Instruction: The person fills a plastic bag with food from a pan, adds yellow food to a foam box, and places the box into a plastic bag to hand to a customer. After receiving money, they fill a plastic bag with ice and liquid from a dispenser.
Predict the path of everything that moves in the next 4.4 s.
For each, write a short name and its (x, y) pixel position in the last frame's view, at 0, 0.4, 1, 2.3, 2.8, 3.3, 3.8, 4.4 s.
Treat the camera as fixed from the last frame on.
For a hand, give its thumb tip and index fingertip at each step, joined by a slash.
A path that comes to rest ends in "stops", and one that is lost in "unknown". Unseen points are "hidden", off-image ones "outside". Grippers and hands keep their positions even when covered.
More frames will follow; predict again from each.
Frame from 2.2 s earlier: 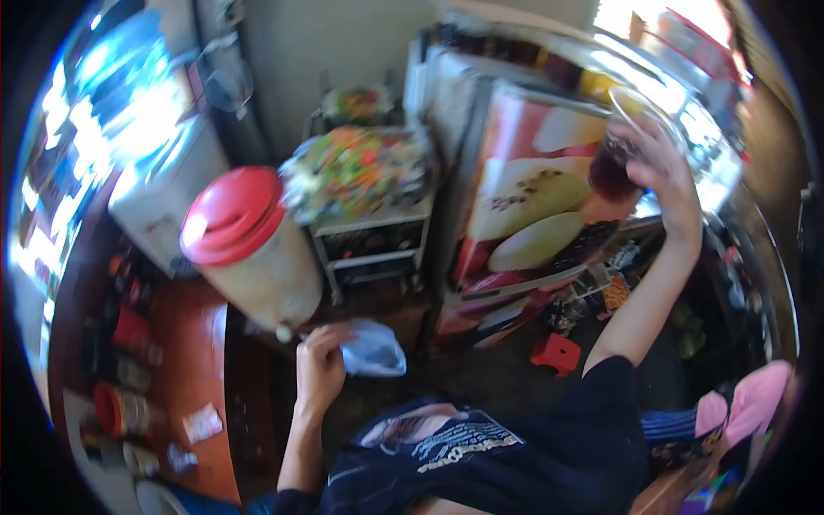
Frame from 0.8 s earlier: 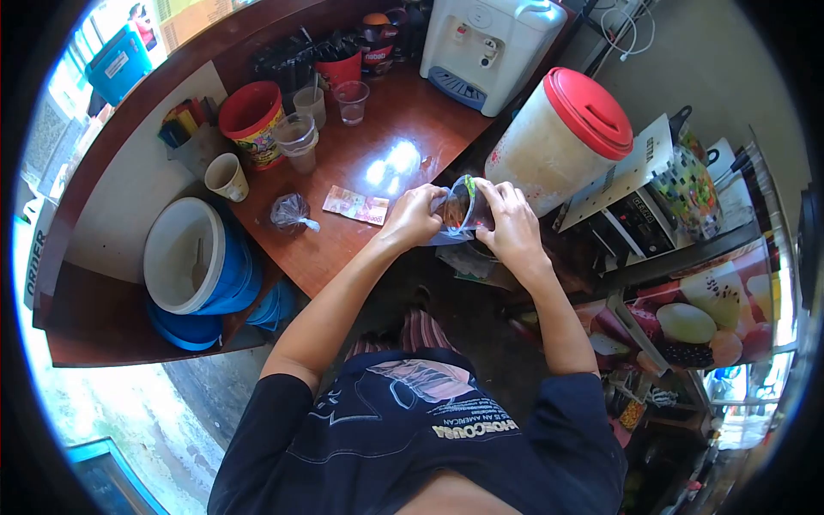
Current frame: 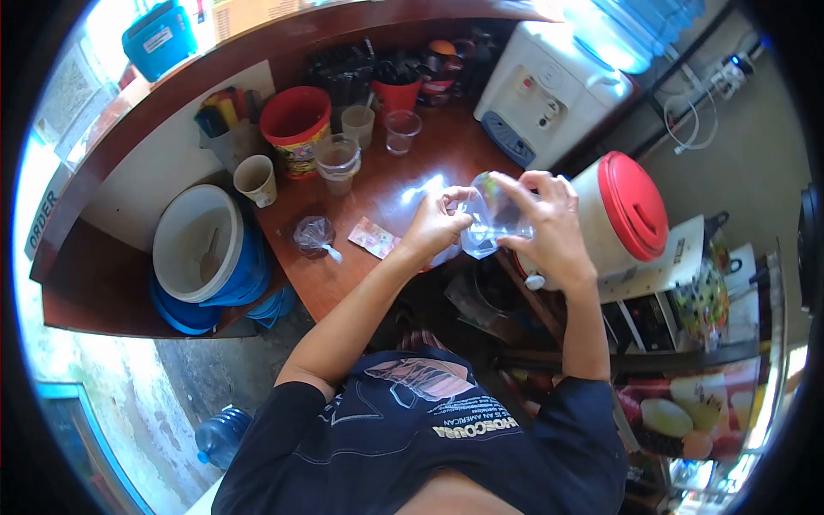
clear plastic cup: (497, 211) (391, 102) (336, 152) stops
clear plastic bag: (469, 232) (433, 182) (442, 142) (526, 135) (526, 135) (527, 135) (522, 140) (377, 196)
left hand: (470, 220)/(477, 197) (419, 184)/(425, 150) (429, 135)/(439, 115) (540, 112)/(544, 113) (540, 112)/(545, 113) (541, 111)/(545, 111) (523, 125)/(524, 127) (358, 196)/(372, 161)
right hand: (510, 237)/(503, 179) (396, 117)/(398, 87) (467, 109)/(455, 104) (546, 135)/(554, 121) (545, 135)/(553, 122) (545, 136)/(551, 123) (542, 143)/(541, 125) (397, 196)/(384, 164)

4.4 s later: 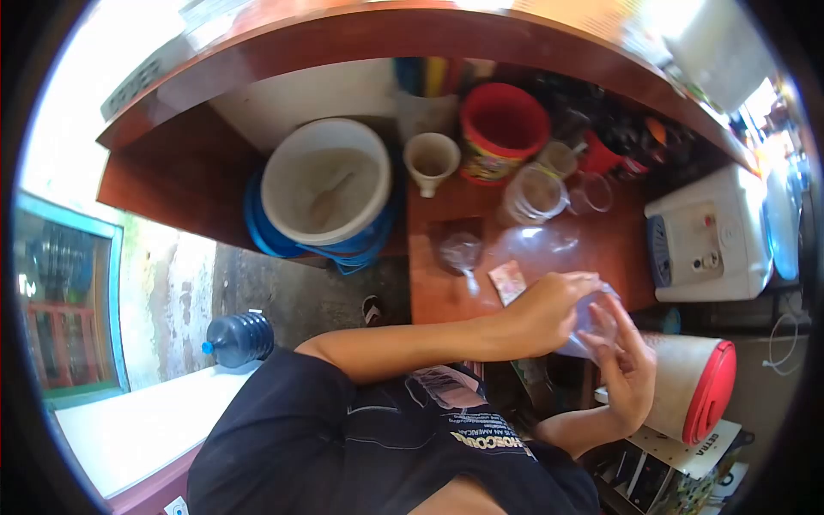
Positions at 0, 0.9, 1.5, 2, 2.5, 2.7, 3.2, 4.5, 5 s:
clear plastic bag: (587, 324) (247, 273) (249, 243) (251, 244) (241, 238) (242, 235) (240, 237) (251, 220) (255, 228)
ice scoop: (327, 203) (339, 190) (330, 224) (312, 207) (311, 193) (326, 156) (320, 185) (263, 196) (251, 209)
chunk of ice: hidden hidden hidden hidden hidden hidden hidden (275, 201) (253, 220)
left hand: (570, 310)/(600, 282) (236, 281)/(238, 251) (238, 256)/(237, 227) (238, 260)/(238, 233) (232, 253)/(229, 225) (231, 251)/(230, 224) (229, 252)/(228, 224) (243, 235)/(238, 204) (248, 236)/(245, 209)
right hand: (604, 341)/(611, 298) (353, 184)/(362, 181) (333, 229)/(345, 229) (316, 209)/(322, 206) (326, 188)/(327, 185) (341, 155)/(341, 148) (329, 187)/(329, 182) (280, 187)/(279, 190) (261, 202)/(269, 200)

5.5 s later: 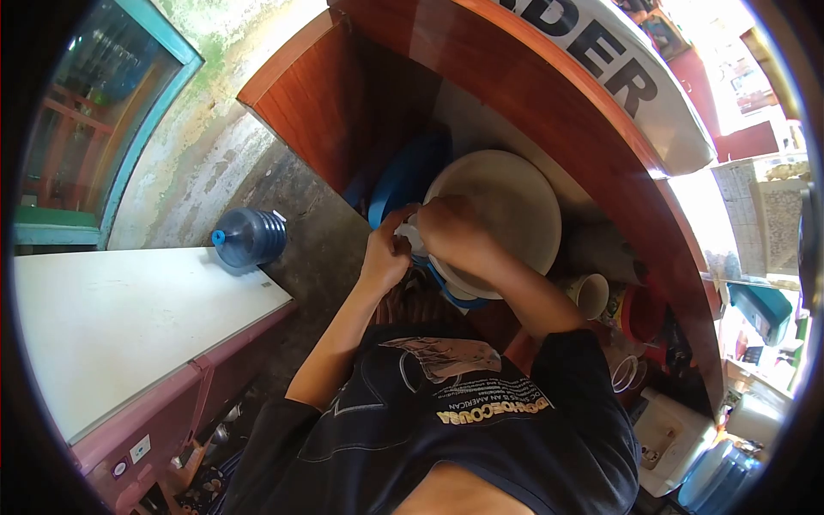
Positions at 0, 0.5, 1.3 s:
ice scoop: (471, 213) (503, 201) (458, 206)
left hand: (399, 250)/(416, 212) (385, 250)/(396, 213) (387, 249)/(401, 209)
right hand: (427, 232)/(429, 226) (522, 188)/(523, 188) (481, 214)/(477, 204)

